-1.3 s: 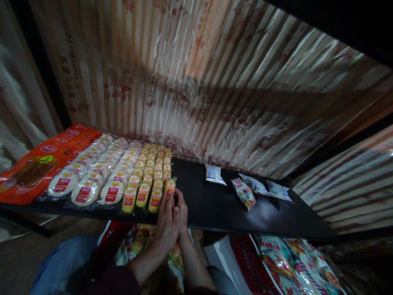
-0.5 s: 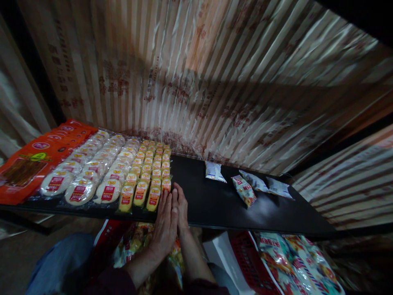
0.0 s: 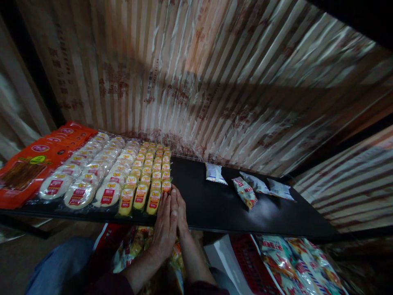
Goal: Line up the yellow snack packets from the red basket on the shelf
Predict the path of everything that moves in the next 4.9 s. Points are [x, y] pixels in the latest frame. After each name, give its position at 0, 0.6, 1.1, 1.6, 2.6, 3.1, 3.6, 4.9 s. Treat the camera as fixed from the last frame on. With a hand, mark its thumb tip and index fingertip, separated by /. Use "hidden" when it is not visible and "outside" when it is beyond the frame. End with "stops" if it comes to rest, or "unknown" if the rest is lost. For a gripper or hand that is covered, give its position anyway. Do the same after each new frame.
yellow snack packet: hidden hidden hidden hidden hidden [142, 266] [144, 270] [149, 261]
left hand: [173, 212]/[170, 195] [174, 222]/[172, 205] [171, 220]/[170, 205] [171, 218]/[169, 203] [139, 294]/[148, 266] [141, 268]/[142, 251] [144, 272]/[145, 254] [144, 262]/[143, 254]
right hand: [174, 190]/[169, 184] [176, 198]/[173, 193] [172, 202]/[169, 196] [171, 200]/[169, 194] [156, 268]/[150, 260] [157, 276]/[152, 267] unknown

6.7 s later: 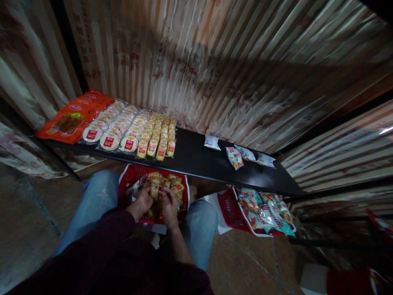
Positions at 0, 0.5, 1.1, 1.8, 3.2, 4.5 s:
yellow snack packet: [154, 191] [154, 190] [164, 188] [176, 165] [174, 153] [173, 153]
right hand: [163, 193]/[162, 190] [163, 192]/[162, 188] [163, 193]/[164, 186] [175, 171]/[180, 163] [175, 160]/[176, 152] [184, 141]/[181, 141]

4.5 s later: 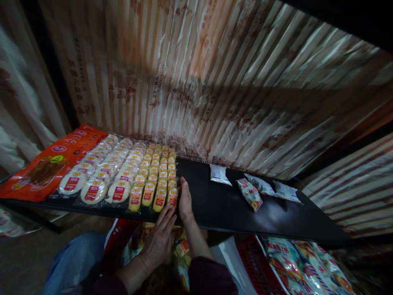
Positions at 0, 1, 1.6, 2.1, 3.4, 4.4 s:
left hand: [166, 231]/[178, 217] [165, 230]/[176, 213] [156, 255]/[170, 239] unknown
right hand: [185, 183]/[181, 178] [181, 183]/[179, 177] [176, 232]/[175, 221] [167, 257]/[163, 246] unknown

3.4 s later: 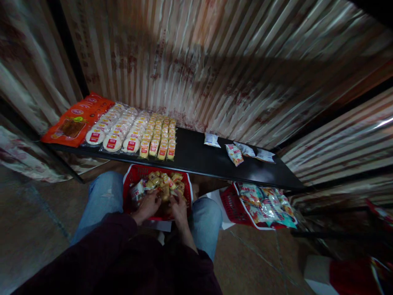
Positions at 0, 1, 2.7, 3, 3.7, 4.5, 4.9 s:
left hand: [158, 201]/[159, 194] [149, 208]/[152, 209] [164, 201]/[163, 204] [166, 193]/[165, 192] [164, 182]/[163, 181] [169, 184]/[168, 183] [168, 184]/[167, 183]

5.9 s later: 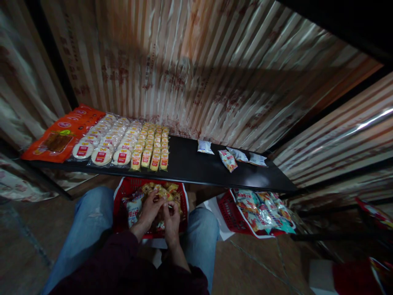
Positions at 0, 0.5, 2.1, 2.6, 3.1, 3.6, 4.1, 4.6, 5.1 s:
yellow snack packet: [162, 197] [157, 200] [163, 198] [168, 196] [174, 197] [178, 196] [182, 183] [185, 158] [183, 143]
left hand: [164, 197]/[160, 190] [155, 196]/[156, 195] unknown
right hand: [165, 204]/[165, 204] [168, 204]/[166, 200] [168, 205]/[168, 200] [169, 204]/[168, 201] [175, 205]/[175, 198] [178, 204]/[178, 196] [181, 192]/[183, 187] [185, 164]/[185, 163] [184, 147]/[185, 146]

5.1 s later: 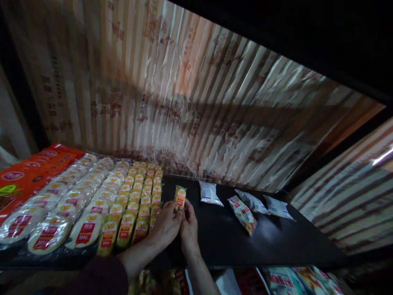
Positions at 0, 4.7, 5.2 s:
yellow snack packet: [180, 198] hidden [165, 174]

